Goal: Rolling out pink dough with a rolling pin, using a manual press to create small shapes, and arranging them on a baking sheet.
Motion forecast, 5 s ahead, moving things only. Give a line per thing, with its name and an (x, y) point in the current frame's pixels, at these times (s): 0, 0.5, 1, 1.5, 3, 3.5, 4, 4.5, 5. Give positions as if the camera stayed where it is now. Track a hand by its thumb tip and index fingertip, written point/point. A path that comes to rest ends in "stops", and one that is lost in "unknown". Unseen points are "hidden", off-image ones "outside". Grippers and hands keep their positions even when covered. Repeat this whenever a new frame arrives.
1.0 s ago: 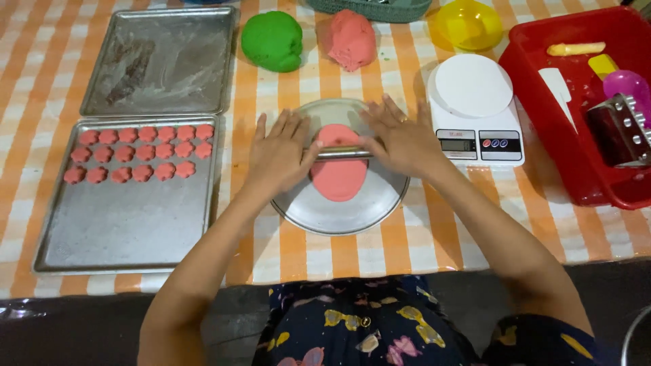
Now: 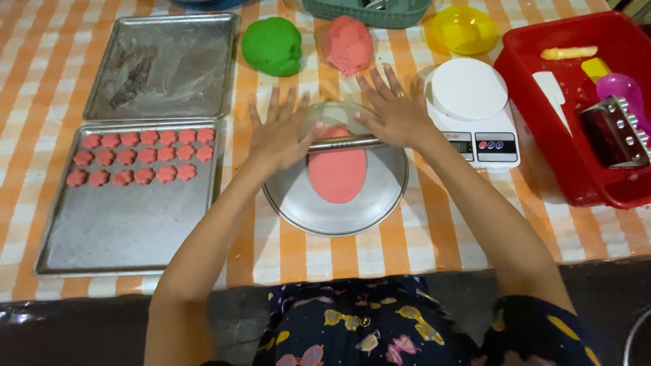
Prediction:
steel rolling pin: (343, 143) (344, 139) (343, 171) (345, 176) (344, 182) (344, 135) (341, 159) (343, 189) (340, 168)
left hand: (321, 123)/(307, 97) (312, 106)/(298, 83) (322, 187)/(299, 149) (324, 201)/(300, 160) (332, 221)/(306, 176) (312, 89)/(292, 64) (319, 155)/(304, 131) (325, 229)/(303, 186) (323, 184)/(300, 145)
right hand: (356, 115)/(358, 80) (359, 99)/(359, 74) (367, 176)/(367, 141) (371, 178)/(372, 142) (372, 195)/(378, 157) (357, 85)/(366, 49) (358, 143)/(361, 121) (377, 204)/(371, 169) (359, 155)/(360, 131)

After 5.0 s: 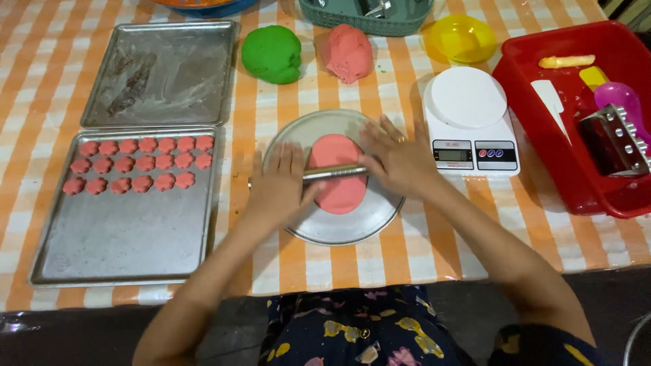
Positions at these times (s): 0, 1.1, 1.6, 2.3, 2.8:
steel rolling pin: (340, 172) (342, 159) (343, 191) (343, 184) (343, 141)
left hand: (322, 188)/(299, 149) (311, 146)/(303, 129) (313, 223)/(302, 184) (327, 206)/(305, 161) (305, 94)/(294, 75)
right hand: (359, 159)/(360, 135) (358, 138)/(358, 122) (372, 211)/(375, 174) (363, 189)/(365, 150) (369, 73)/(365, 60)

